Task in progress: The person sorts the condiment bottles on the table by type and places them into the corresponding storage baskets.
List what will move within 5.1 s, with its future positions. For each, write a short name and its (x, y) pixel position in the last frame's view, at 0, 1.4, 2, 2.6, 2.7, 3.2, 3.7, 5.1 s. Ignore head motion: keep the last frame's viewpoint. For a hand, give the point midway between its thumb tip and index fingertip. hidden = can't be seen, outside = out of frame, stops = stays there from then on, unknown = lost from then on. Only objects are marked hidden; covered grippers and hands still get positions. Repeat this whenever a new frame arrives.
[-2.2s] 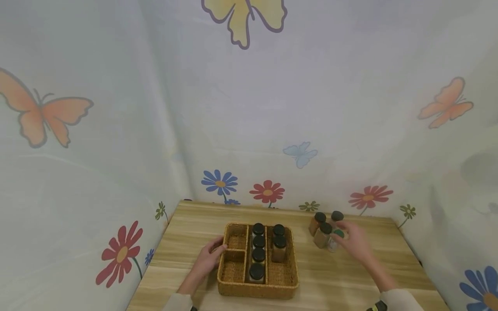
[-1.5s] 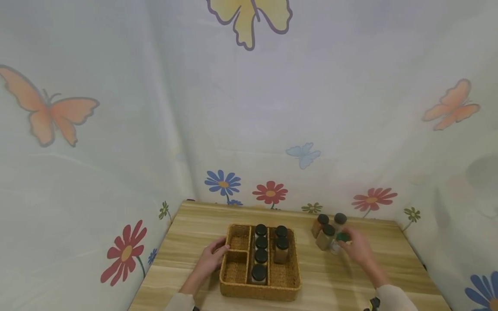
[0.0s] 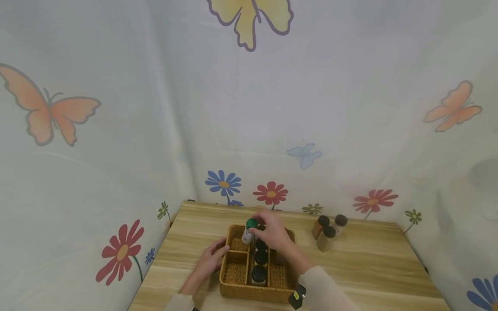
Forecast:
green-capped clear shaker bottle: (249, 232) (241, 239) stops
dark-capped pale spice bottle: (339, 225) (339, 225) (339, 225) (338, 225) (339, 224) (345, 233) (340, 217) (238, 269)
right hand: (245, 221) (253, 227) (327, 213) (330, 217) (330, 218) (339, 222) (332, 211) (232, 258)

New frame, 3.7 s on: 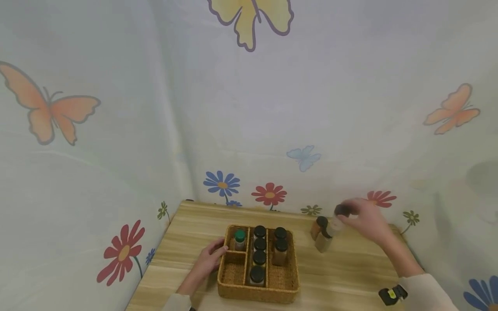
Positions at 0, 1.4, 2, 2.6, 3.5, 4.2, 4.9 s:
dark-capped pale spice bottle: (338, 218) (236, 270) stops
black-capped tan spice bottle: (324, 240) (324, 240) (324, 240) (325, 240) (303, 247) (282, 265) (281, 265)
right hand: (331, 212) (230, 259) (300, 220) (318, 229) (297, 238) (276, 256) (285, 239)

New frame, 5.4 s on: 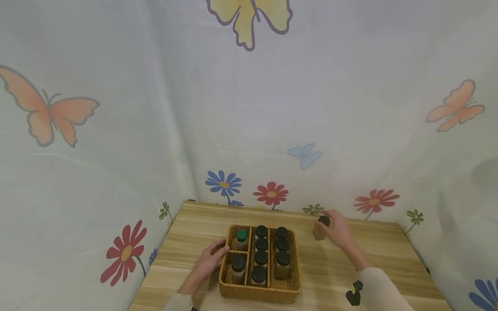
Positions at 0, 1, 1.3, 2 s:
black-capped orange spice bottle: (321, 228) (321, 236) (319, 236) (290, 273)
right hand: (314, 215) (315, 229) (312, 229) (282, 263)

